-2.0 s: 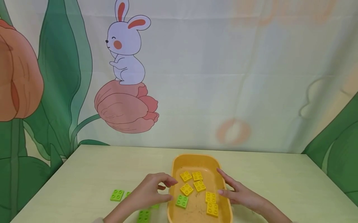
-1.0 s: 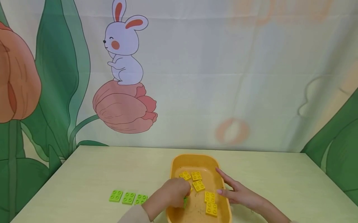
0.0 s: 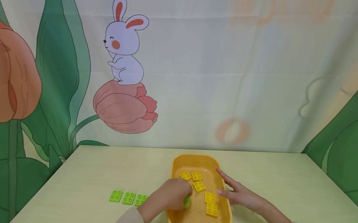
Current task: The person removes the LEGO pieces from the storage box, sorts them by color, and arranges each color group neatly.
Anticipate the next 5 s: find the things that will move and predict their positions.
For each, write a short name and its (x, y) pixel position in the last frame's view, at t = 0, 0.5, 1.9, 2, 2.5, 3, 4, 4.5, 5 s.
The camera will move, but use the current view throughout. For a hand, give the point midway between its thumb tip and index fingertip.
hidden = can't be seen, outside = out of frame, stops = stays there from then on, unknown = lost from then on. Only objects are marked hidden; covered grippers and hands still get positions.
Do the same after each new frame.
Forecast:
green LEGO brick: (187, 201) (174, 192) (116, 210) (115, 211) stops
left hand: (185, 195) (178, 188) (124, 204) (123, 206) (122, 208) (122, 210) (169, 187) (205, 197) (212, 203)

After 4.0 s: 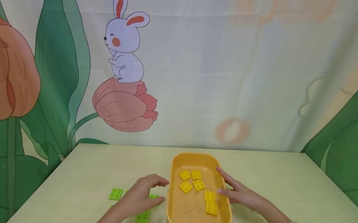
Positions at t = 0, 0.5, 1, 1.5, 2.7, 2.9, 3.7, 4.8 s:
yellow LEGO brick: (211, 208) (211, 208) (212, 208) (212, 212) (191, 190) (176, 180) (156, 182) (155, 192)
left hand: (169, 186) (205, 195) (212, 201) (208, 204) (188, 186) (175, 177) (157, 177) (156, 185)

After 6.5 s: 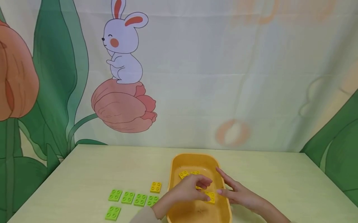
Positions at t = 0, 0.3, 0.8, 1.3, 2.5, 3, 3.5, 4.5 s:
yellow LEGO brick: (210, 197) (210, 196) (212, 203) (211, 205) (168, 179) (150, 179) (143, 182) (142, 187)
left hand: (209, 183) (210, 188) (208, 197) (208, 199) (170, 175) (153, 174) (145, 178) (145, 181)

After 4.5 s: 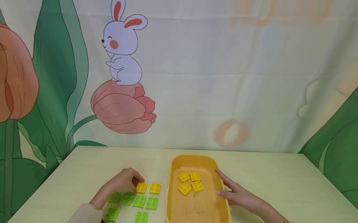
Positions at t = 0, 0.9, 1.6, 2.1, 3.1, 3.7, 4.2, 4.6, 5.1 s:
yellow LEGO brick: (197, 186) (197, 186) (197, 186) (197, 186) (198, 187) (199, 186) (185, 177) (163, 172) (137, 175)
left hand: (144, 182) (147, 173) (180, 176) (197, 179) (196, 181) (197, 181) (185, 174) (164, 168) (141, 171)

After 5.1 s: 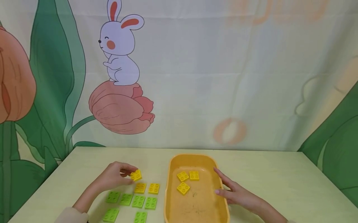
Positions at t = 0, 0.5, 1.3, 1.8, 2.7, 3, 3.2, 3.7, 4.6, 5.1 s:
yellow LEGO brick: (136, 175) (127, 180) (127, 185) stops
yellow LEGO brick: (183, 188) (183, 188) (183, 188) (183, 188) (183, 188) (183, 188) (183, 188) (183, 188) (186, 189) (191, 192)
left hand: (140, 171) (132, 175) (131, 179) (131, 179) (156, 169) (170, 169) (177, 171) (188, 177) (186, 183) (189, 185)

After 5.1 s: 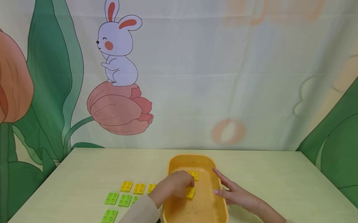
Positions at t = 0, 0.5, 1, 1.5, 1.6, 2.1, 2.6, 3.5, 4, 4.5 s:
yellow LEGO brick: (190, 193) (186, 184) (165, 174) (134, 174) (129, 174) (113, 180) (111, 184) stops
left hand: (188, 186) (186, 179) (167, 170) (140, 168) (135, 169) (120, 175) (116, 179) (119, 178) (129, 168) (160, 166)

